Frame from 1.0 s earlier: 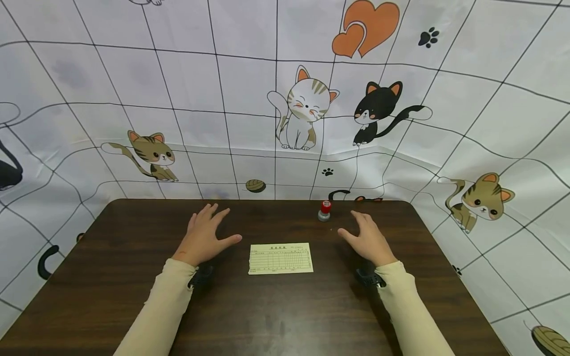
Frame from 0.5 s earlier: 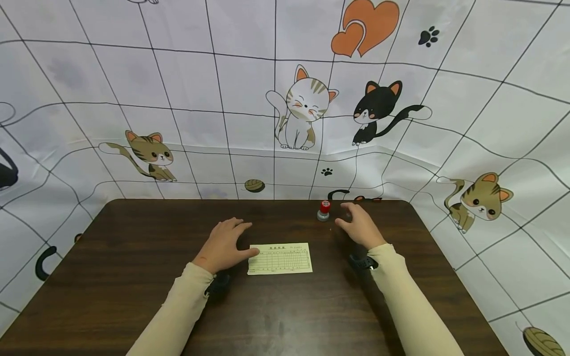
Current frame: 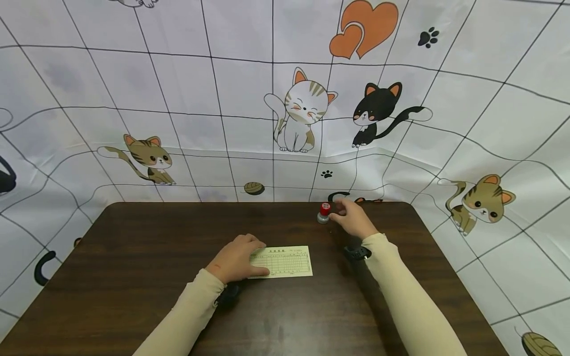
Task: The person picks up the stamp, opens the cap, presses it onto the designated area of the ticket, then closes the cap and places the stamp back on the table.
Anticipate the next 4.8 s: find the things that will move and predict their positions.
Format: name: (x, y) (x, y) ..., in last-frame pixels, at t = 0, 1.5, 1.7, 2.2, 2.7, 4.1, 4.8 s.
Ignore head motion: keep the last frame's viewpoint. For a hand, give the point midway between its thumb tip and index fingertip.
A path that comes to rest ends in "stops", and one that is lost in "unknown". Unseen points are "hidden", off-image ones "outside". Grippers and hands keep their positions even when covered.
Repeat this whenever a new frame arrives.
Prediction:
red and grey stamp: (325, 210) (326, 208) (328, 207) (328, 207) (327, 212) (317, 223) (301, 231)
grey round stamp cap: (323, 219) (324, 218) (323, 216) (321, 213) (317, 216) (305, 226) (289, 234)
left hand: (265, 258) (267, 260) (266, 254) (260, 239) (258, 235) (260, 234) (268, 236)
right hand: (328, 208) (322, 208) (324, 207) (325, 207) (324, 212) (314, 224) (299, 232)

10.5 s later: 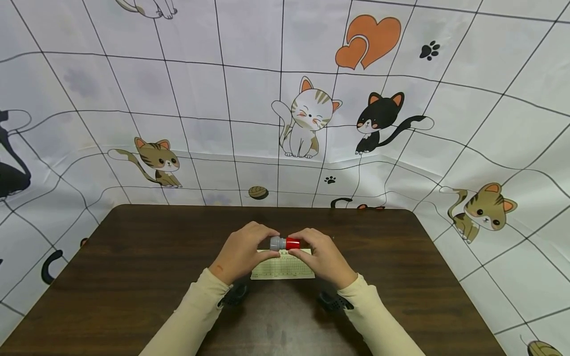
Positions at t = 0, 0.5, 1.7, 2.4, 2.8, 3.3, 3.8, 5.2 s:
red and grey stamp: (291, 243) (292, 243) (294, 242) (295, 239) (295, 239) (302, 230) (307, 229) (315, 230)
grey round stamp cap: (275, 243) (274, 242) (275, 242) (277, 239) (277, 239) (271, 235) (261, 235) (229, 235)
left hand: (276, 245) (275, 244) (276, 243) (278, 239) (277, 239) (272, 236) (263, 235) (229, 235)
right hand: (285, 247) (286, 246) (288, 244) (289, 241) (290, 240) (298, 232) (303, 230) (312, 231)

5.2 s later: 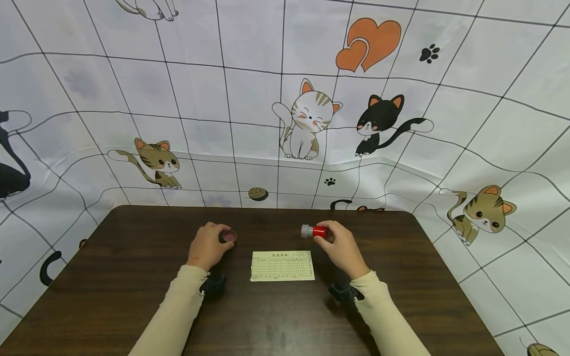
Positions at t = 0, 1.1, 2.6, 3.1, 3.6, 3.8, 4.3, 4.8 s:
red and grey stamp: (315, 231) (317, 231) (323, 229) (326, 221) (322, 222) (318, 223) (313, 227) (306, 238)
pale yellow paper ticket: (282, 266) (282, 266) (284, 255) stops
left hand: (229, 236) (244, 236) (263, 254) stops
right hand: (312, 232) (314, 232) (319, 229) (322, 220) (319, 217) (316, 219) (309, 223) (301, 234)

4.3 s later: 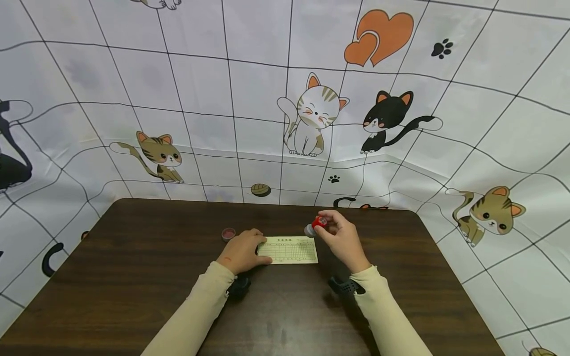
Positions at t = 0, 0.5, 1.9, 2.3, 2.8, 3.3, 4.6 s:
red and grey stamp: (316, 225) (309, 236) (306, 244) stops
right hand: (313, 221) (304, 231) (298, 243) (298, 245) (299, 243) (298, 247) (300, 248)

